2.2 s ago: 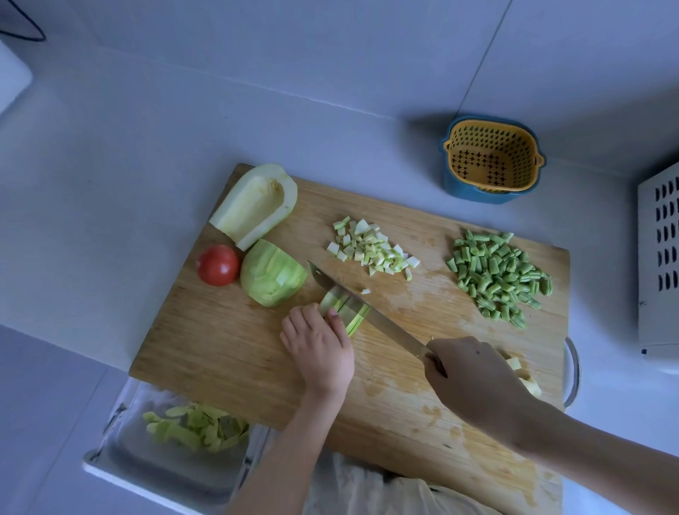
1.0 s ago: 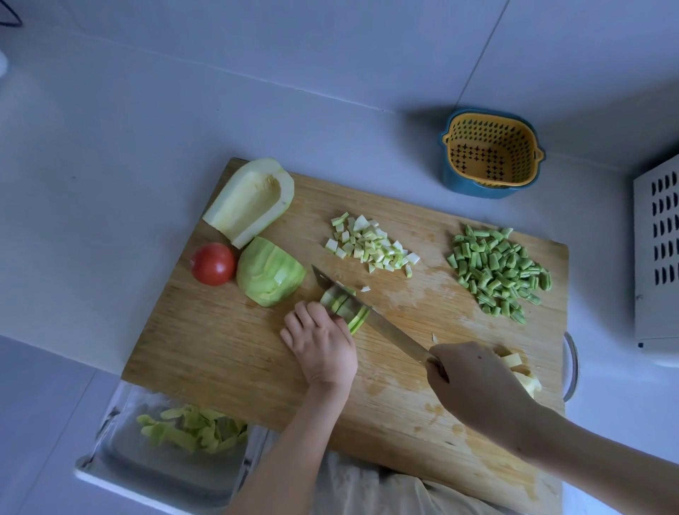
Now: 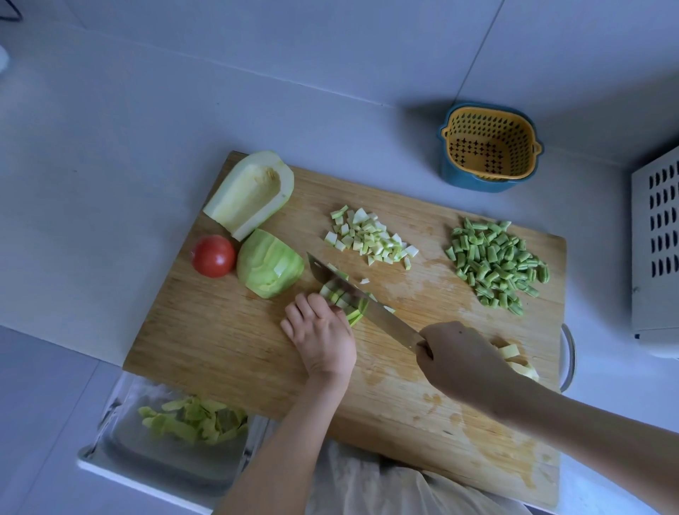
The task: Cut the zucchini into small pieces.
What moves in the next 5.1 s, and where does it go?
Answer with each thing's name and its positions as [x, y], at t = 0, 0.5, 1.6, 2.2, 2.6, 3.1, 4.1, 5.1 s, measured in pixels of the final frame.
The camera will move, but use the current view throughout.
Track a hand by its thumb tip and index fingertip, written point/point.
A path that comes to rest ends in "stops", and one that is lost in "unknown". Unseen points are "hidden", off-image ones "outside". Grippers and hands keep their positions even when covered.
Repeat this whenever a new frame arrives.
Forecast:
cleaver with wooden handle: [378, 313] [385, 316] [375, 324] [375, 323] [366, 320] [372, 329] [392, 313] [430, 301]
bunch of cut zucchini pieces: [342, 302] [342, 302] [342, 302] [342, 302] [342, 302] [342, 302] [372, 320] [395, 284]
left hand: [329, 314]/[320, 309] [326, 307]/[320, 306] [317, 308]/[318, 308] [315, 310]/[317, 304] [314, 306]/[318, 310] [314, 309]/[318, 310] [346, 284]/[338, 293] [355, 231]/[360, 234]
right hand: [418, 335]/[429, 359] [430, 351]/[445, 378] [418, 353]/[428, 379] [419, 358]/[430, 385] [402, 353]/[406, 376] [416, 366]/[427, 393] [431, 346]/[438, 364] [456, 326]/[463, 317]

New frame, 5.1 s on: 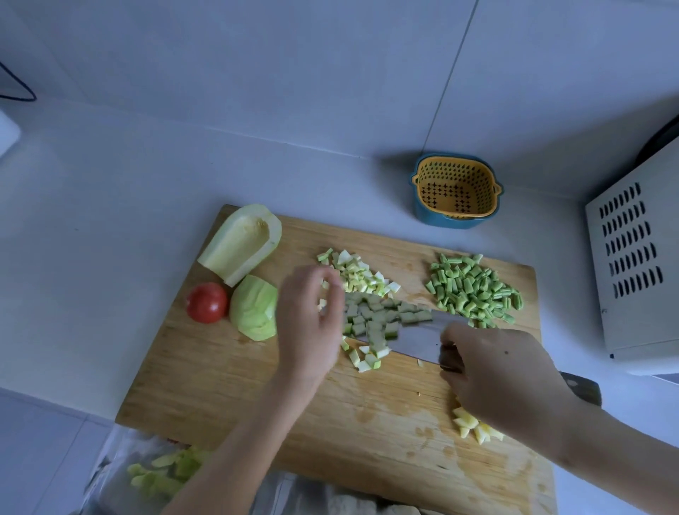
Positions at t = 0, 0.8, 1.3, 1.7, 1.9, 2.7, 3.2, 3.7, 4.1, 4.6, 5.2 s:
cleaver with wooden handle: [408, 333] [406, 318] [419, 316] [448, 294] [446, 295] [414, 278] [426, 256] [423, 253] [426, 251] [402, 276] [391, 301]
bunch of cut zucchini pieces: [373, 320] [326, 321] [327, 314] [358, 336] [350, 331] [360, 314] [364, 287] [372, 281] [374, 282] [346, 301] [346, 301]
rounded peeled zucchini chunk: [256, 308] [256, 308] [256, 308] [256, 308] [256, 308] [256, 308] [256, 308] [256, 308] [256, 308] [270, 306] [281, 350]
left hand: [335, 273]/[341, 275] [386, 285]/[392, 276] [367, 288]/[372, 288] [348, 282]/[353, 278] [317, 280]/[323, 287] [375, 327]/[348, 286] [365, 302]/[343, 281] [340, 267]/[328, 256] [390, 309]/[369, 274] [287, 321]/[281, 284] [311, 316]/[282, 313]
right hand: [434, 356]/[439, 347] [443, 335]/[437, 338] [469, 325]/[453, 323] [506, 320]/[508, 298] [509, 331]/[515, 320] [465, 315]/[478, 308] [471, 295]/[482, 289] [467, 291]/[479, 287] [469, 290]/[479, 285] [443, 313]/[454, 309] [428, 338]/[435, 339]

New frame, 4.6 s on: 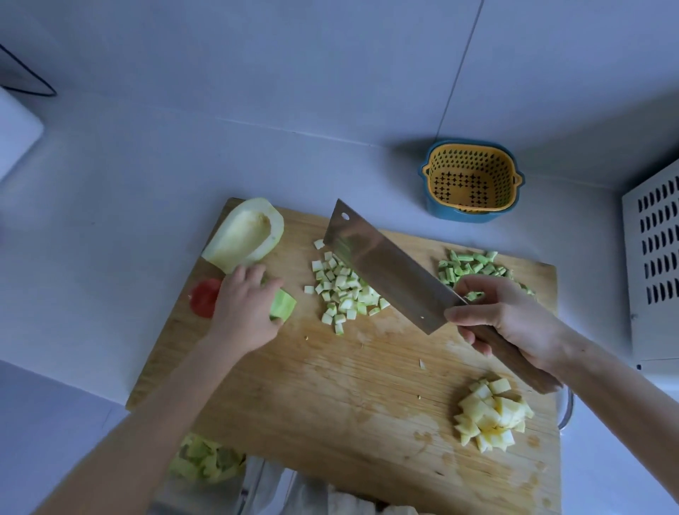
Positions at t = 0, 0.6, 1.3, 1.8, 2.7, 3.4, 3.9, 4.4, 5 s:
cleaver with wooden handle: [401, 277] [387, 303] [311, 360] [298, 349] [321, 333] [350, 340] [331, 359] [318, 368] [321, 350]
rounded peeled zucchini chunk: [271, 302] [280, 345] [311, 365] [309, 365] [229, 364] [220, 364] stops
peeled zucchini section: hidden hidden hidden hidden [302, 364] [301, 372] [309, 378] stops
left hand: [287, 317]/[283, 279] [311, 313]/[284, 308] [304, 368]/[295, 362] [306, 367]/[293, 377] [229, 344]/[213, 322] [308, 364]/[290, 338] [320, 381]/[295, 354] [322, 384]/[297, 362] [315, 389]/[293, 359]
right hand: [443, 318]/[455, 315] [425, 344]/[432, 346] [355, 380]/[378, 411] [347, 354]/[357, 375] [363, 367]/[372, 401] [390, 375]/[404, 406] [374, 388]/[391, 420] [366, 394]/[383, 423] [367, 369]/[379, 396]

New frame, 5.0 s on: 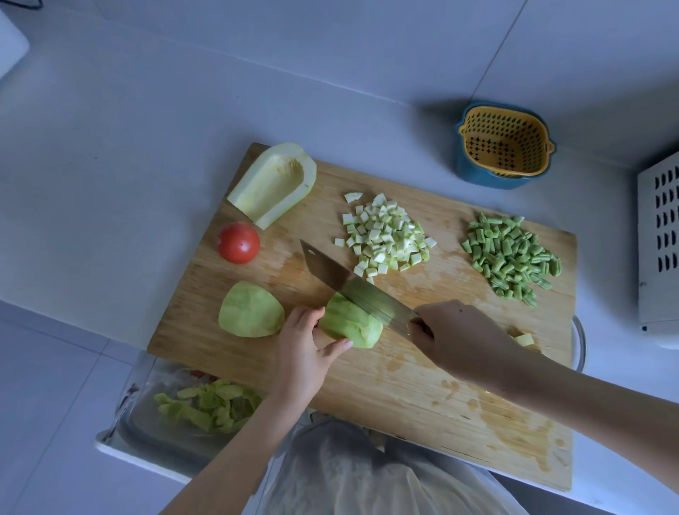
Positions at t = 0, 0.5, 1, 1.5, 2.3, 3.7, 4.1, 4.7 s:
cleaver with wooden handle: [367, 296] [367, 293] [366, 290] [358, 287] [362, 297] [359, 285] [358, 300] [347, 291]
peeled zucchini section: [352, 322] [354, 316] [355, 312] [355, 309] [355, 312] [351, 308] [356, 302] [351, 300]
left hand: [348, 339]/[324, 310] [351, 324]/[328, 312] [353, 318]/[329, 300] [353, 316]/[329, 301] [353, 313]/[330, 300] [342, 311]/[327, 307] [344, 309]/[326, 301] [333, 309]/[326, 302]
right hand: [413, 316]/[429, 340] [415, 316]/[431, 342] [413, 311]/[430, 339] [398, 304]/[410, 324] [412, 314]/[431, 340] [406, 312]/[422, 336] [405, 317]/[419, 344] [389, 312]/[401, 335]

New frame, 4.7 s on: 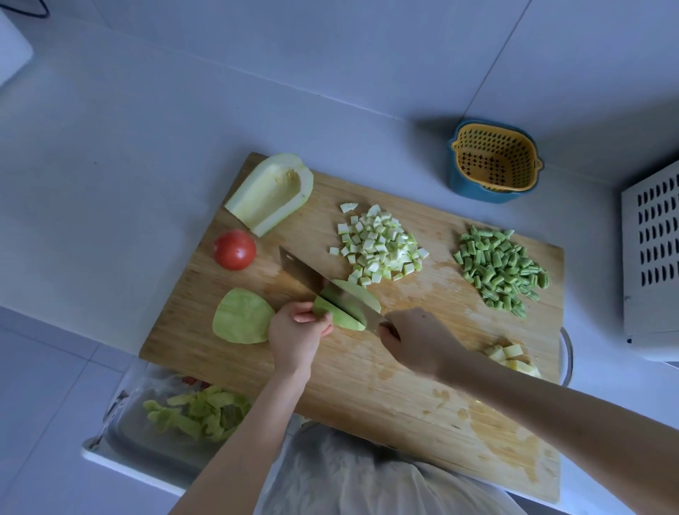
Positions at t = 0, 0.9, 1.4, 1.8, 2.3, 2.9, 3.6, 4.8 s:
cleaver with wooden handle: [342, 298] [336, 308] [352, 304] [373, 300] [416, 295] [446, 269] [380, 282] [368, 277]
peeled zucchini section: [345, 308] [346, 306] [348, 307] [349, 307] [352, 307] [356, 294] [330, 296] [345, 286]
left hand: [327, 317]/[320, 310] [327, 313]/[319, 312] [319, 313]/[310, 309] [310, 282]/[335, 283] [324, 287]/[352, 292] [382, 282]/[316, 262] [341, 319]/[304, 267] [318, 292]/[315, 283]
right hand: [382, 320]/[394, 343] [389, 330]/[392, 350] [403, 334]/[415, 359] [403, 346]/[440, 375] [427, 328]/[457, 345] [453, 309]/[471, 320] [411, 314]/[419, 336] [408, 299]/[424, 324]

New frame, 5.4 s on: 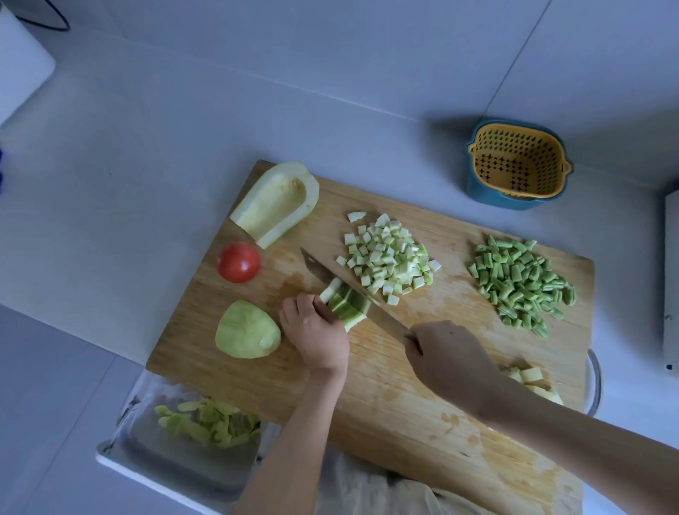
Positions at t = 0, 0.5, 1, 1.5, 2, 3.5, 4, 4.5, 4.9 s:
cleaver with wooden handle: [367, 305] [366, 309] [358, 310] [354, 312] [349, 303] [365, 292] [360, 291] [356, 293] [361, 287]
right hand: [408, 331]/[420, 360] [407, 332]/[420, 363] [399, 335]/[413, 363] [396, 338]/[409, 368] [393, 336]/[406, 365] [402, 317]/[414, 341] [398, 316]/[414, 342] [396, 317]/[407, 343] [401, 318]/[413, 346]

